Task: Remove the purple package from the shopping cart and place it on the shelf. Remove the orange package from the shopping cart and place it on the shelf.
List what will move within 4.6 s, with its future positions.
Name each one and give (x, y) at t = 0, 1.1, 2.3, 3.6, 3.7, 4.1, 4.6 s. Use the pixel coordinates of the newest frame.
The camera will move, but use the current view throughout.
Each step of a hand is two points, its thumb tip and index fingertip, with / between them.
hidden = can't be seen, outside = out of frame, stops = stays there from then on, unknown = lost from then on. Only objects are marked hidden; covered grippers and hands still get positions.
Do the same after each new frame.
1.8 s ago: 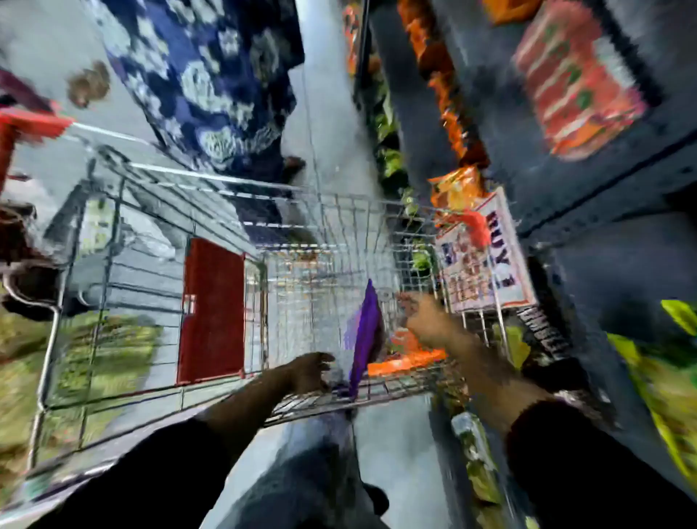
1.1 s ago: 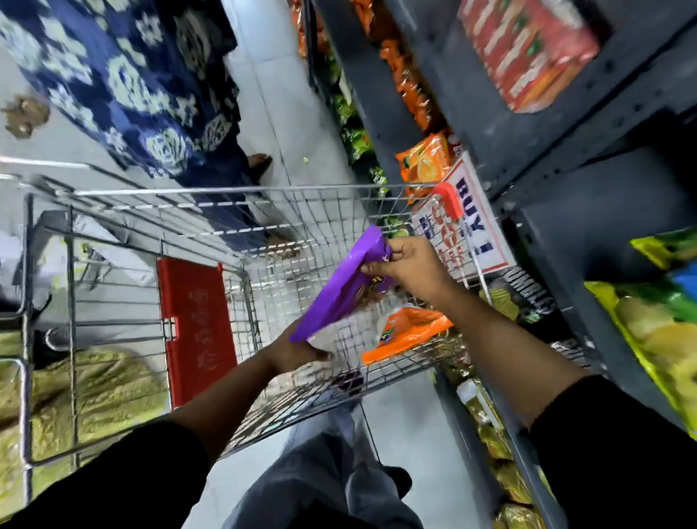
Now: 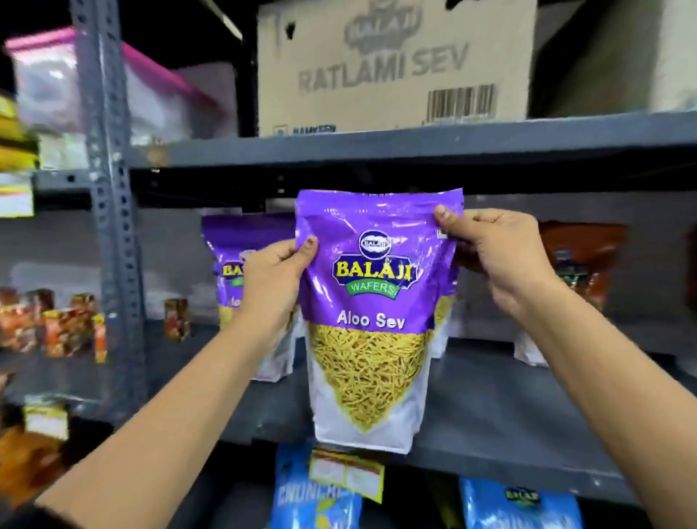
purple Aloo Sev pouch: (372, 319) (415, 305) stops
orange Tikha Mitha Mix pouch: hidden hidden outside (557, 329) (557, 321) (556, 319) (601, 322)
left hand: (315, 240)/(326, 254) (283, 349)/(286, 331) outside (499, 250)/(501, 238) (504, 248)/(505, 236) (536, 335)/(485, 330) (559, 350)/(574, 343)
right hand: (434, 213)/(434, 233) (414, 329)/(405, 313) outside (608, 244)/(623, 230) (607, 246)/(621, 229) (605, 348)/(582, 336) (663, 347)/(636, 340)

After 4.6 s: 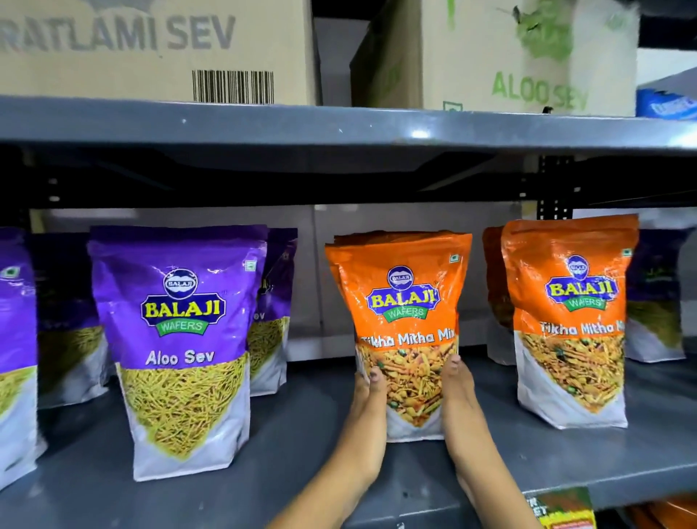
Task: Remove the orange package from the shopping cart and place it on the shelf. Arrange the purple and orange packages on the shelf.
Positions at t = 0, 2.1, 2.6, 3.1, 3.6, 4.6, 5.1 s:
purple Aloo Sev pouch: (182, 349) (182, 349) (182, 349) (182, 349) (232, 341) stops
orange Tikha Mitha Mix pouch: (403, 335) hidden (275, 313) (275, 313) (407, 332) stops
purple Aloo Sev pouch: (15, 358) outside outside outside stops
left hand: (372, 370)/(389, 358) outside outside outside (230, 417)/(212, 358) (352, 338)/(368, 335) (357, 335)/(367, 341)
right hand: (453, 355)/(438, 347) (7, 420)/(5, 401) outside (245, 410)/(243, 385) (379, 413)/(461, 335) (460, 334)/(453, 329) (457, 309)/(449, 305)

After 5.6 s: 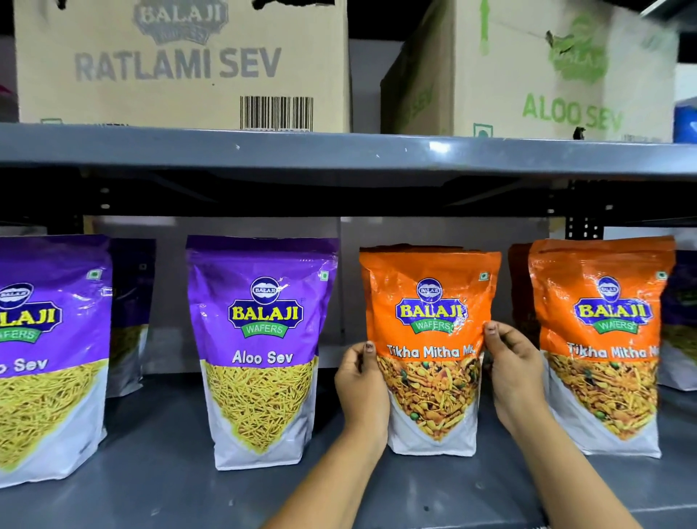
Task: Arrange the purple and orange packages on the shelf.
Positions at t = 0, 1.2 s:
left hand: (365, 345)/(379, 350) (240, 408)/(234, 399)
right hand: (491, 326)/(478, 326) (265, 431)/(296, 387)

